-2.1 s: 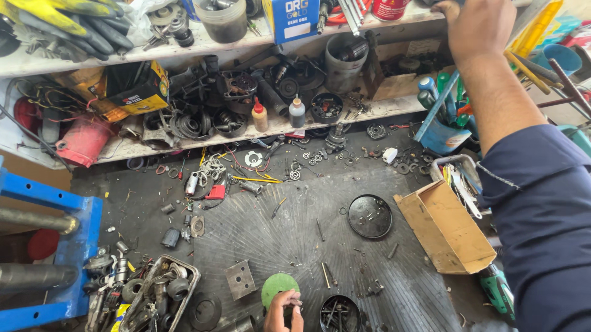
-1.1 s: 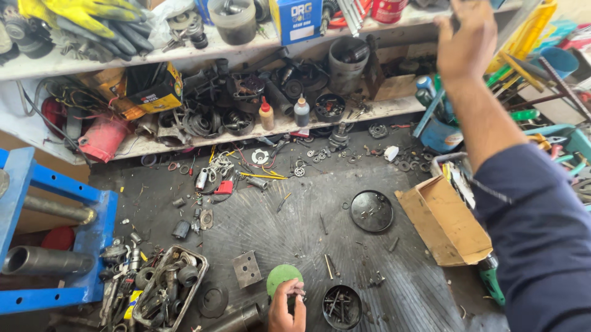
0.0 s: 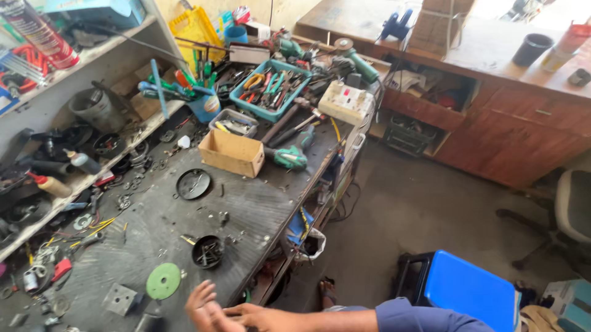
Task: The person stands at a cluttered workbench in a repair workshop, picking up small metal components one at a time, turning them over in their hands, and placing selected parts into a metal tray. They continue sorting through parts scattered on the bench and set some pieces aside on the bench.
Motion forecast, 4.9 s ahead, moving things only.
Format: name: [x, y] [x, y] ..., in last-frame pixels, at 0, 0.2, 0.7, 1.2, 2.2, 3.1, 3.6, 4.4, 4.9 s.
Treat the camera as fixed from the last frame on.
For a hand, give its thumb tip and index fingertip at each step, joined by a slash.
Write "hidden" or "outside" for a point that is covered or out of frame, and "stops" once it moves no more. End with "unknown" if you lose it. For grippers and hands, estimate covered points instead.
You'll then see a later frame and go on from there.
left hand: [199, 296]/[199, 278] [208, 296]/[200, 276] [391, 173]/[386, 160] [535, 135]/[520, 115] [324, 223]/[326, 203] outside/[190, 326] [195, 299]/[184, 289] [163, 277]/[151, 264] [174, 251]/[179, 238]
right hand: outside/[213, 327] [250, 309]/[232, 304] [422, 165]/[391, 150] [519, 113]/[495, 106] [372, 243]/[331, 231] [241, 264]/[236, 254] [218, 233]/[213, 229] [208, 253]/[192, 228] [211, 250]/[198, 226]

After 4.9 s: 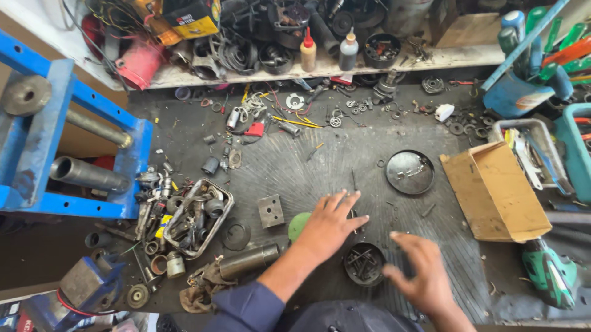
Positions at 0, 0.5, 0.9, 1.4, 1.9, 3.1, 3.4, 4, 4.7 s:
dark grey steel socket: [289, 128] [289, 128] [289, 128] [289, 128] [289, 128] [290, 129] [311, 158] [334, 251] hidden
left hand: [350, 228]/[364, 219] [352, 225]/[352, 222] [369, 279]/[369, 266] [354, 186]/[359, 180] [374, 270]/[376, 262] [289, 123]/[295, 109] [314, 160]/[309, 143] [337, 276]/[331, 259] [226, 117]/[215, 113]
right hand: [383, 271]/[395, 236] [416, 256]/[415, 239] [403, 217]/[406, 206] [392, 210]/[395, 206] [394, 220]/[396, 209] [367, 244]/[362, 231] [372, 230]/[372, 220] [357, 272]/[354, 244] [334, 273]/[340, 248]

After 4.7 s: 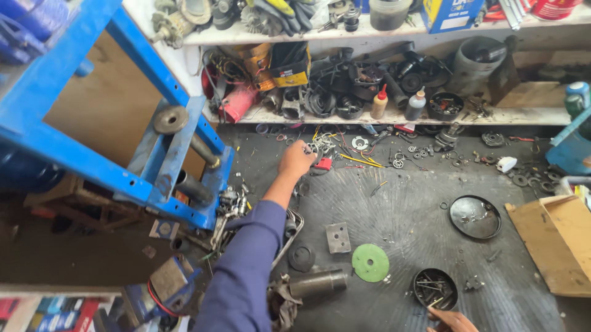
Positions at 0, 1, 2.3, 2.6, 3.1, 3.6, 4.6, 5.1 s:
dirty brown rag: [283, 302] [283, 302] [283, 302] hidden hidden hidden [275, 308] [385, 303]
dark grey steel socket: hidden [332, 232] [398, 331] outside outside [581, 317] hidden hidden
shiny silver socket: [307, 150] [349, 225] [389, 316] [396, 320] outside [584, 321] hidden hidden
left hand: [323, 149]/[313, 146] [310, 206]/[332, 206] [346, 324]/[354, 303] [347, 315]/[355, 299] [423, 328]/[431, 324] outside [256, 308]/[260, 305] outside
right hand: [409, 303]/[416, 278] [371, 305]/[376, 283] [411, 310]/[393, 295] [422, 321]/[403, 302] outside outside outside/[449, 311] [399, 283]/[379, 296]

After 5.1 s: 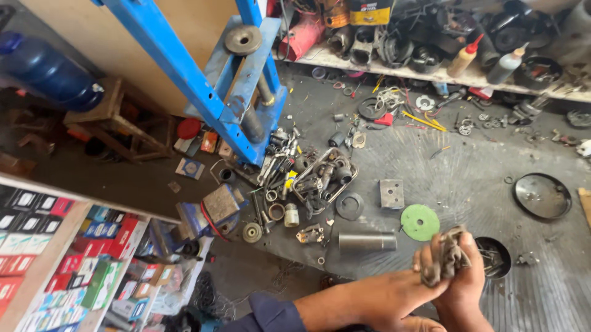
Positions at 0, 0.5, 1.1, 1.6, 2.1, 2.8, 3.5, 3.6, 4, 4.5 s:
rectangular metal tray: [325, 181] [325, 181] [325, 181] [325, 181] [325, 181] [333, 174] [484, 268] [471, 266] stops
round black tin of bolts: [489, 258] [489, 258] [489, 258] [489, 258] [489, 258] [531, 292] outside stops
dirty brown rag: [445, 257] [450, 285] [421, 284] [398, 265] [347, 237] stops
large steel cylinder: [367, 243] [362, 237] [329, 214] [315, 219] stops
bunch of assorted metal parts: [326, 179] [326, 179] [326, 179] [326, 179] [326, 179] [334, 173] [485, 273] [467, 266] stops
left hand: [432, 331]/[442, 286] [357, 254]/[377, 240] [335, 235]/[338, 217] [408, 284]/[408, 254] [354, 217]/[351, 195] [347, 193]/[338, 145] [500, 300]/[524, 242] [506, 287]/[503, 222] [415, 213]/[418, 181] [427, 226]/[441, 215]
right hand: [471, 238]/[444, 248] [452, 257]/[445, 254] [432, 253]/[415, 265] [432, 235]/[375, 236] [463, 277]/[510, 247] [515, 299]/outside [566, 307]/outside [553, 310]/[590, 286] [517, 307]/[537, 264] [498, 292]/[511, 232]

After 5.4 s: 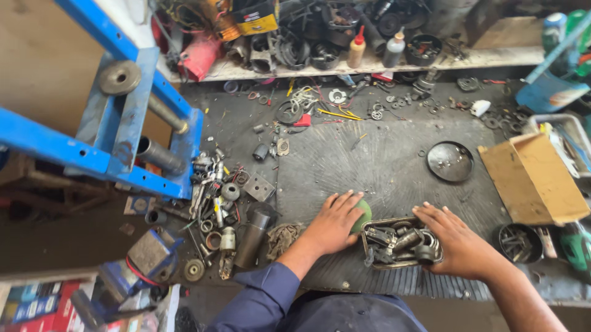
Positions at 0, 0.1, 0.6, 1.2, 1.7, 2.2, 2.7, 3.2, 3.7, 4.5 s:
green abrasive disc: [357, 215] [358, 213] [340, 227] [292, 228] stops
rectangular metal tray: [402, 243] [401, 241] [399, 242] [394, 239] [360, 154] [371, 191] [375, 180] [306, 172] [297, 198] [320, 221]
bunch of assorted metal parts: [402, 243] [401, 242] [400, 244] [395, 241] [363, 173] [374, 187] stops
left hand: [355, 235]/[365, 209] [356, 232]/[369, 205] [353, 247]/[355, 223] [384, 276]/[372, 214] [345, 195]/[346, 156] [359, 232]/[358, 217] [367, 206]/[366, 165] [322, 202]/[288, 175] [315, 227]/[280, 208] [300, 232]/[301, 216]
right hand: [426, 267]/[412, 206] [424, 267]/[406, 208] [423, 271]/[400, 210] [422, 259]/[395, 205] [380, 190]/[369, 148] [395, 227]/[389, 214] [395, 203]/[399, 151] [414, 240]/[419, 220] [413, 257]/[412, 245] [395, 206]/[400, 194]

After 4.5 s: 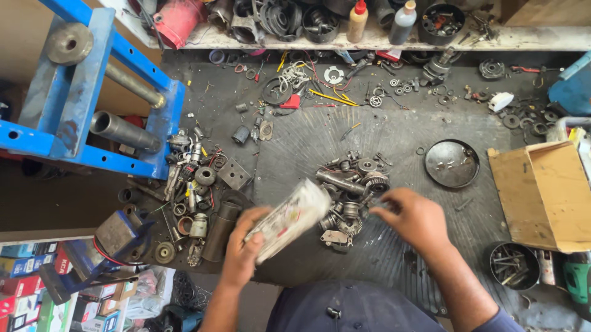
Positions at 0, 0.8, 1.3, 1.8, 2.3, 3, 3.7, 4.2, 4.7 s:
rectangular metal tray: [288, 221] [281, 260] stops
toothed steel gear: [376, 184] [386, 222] [366, 238] [359, 244] [359, 247] [364, 248] [367, 253] [365, 264] [367, 283]
left hand: [260, 235]/[268, 214] [344, 244]/[342, 224] [351, 235]/[358, 234] [346, 237]/[348, 236] [348, 240]/[350, 233] [352, 245]/[353, 240] [358, 254]/[352, 244] [357, 262]/[354, 252] [356, 289]/[361, 273]
right hand: [375, 211]/[383, 198] [401, 226]/[395, 219] [390, 239]/[376, 238] [375, 257]/[367, 249] [371, 266]/[368, 260] [377, 256]/[373, 256] [383, 240]/[374, 250] [385, 252]/[372, 257] [373, 293]/[376, 287]

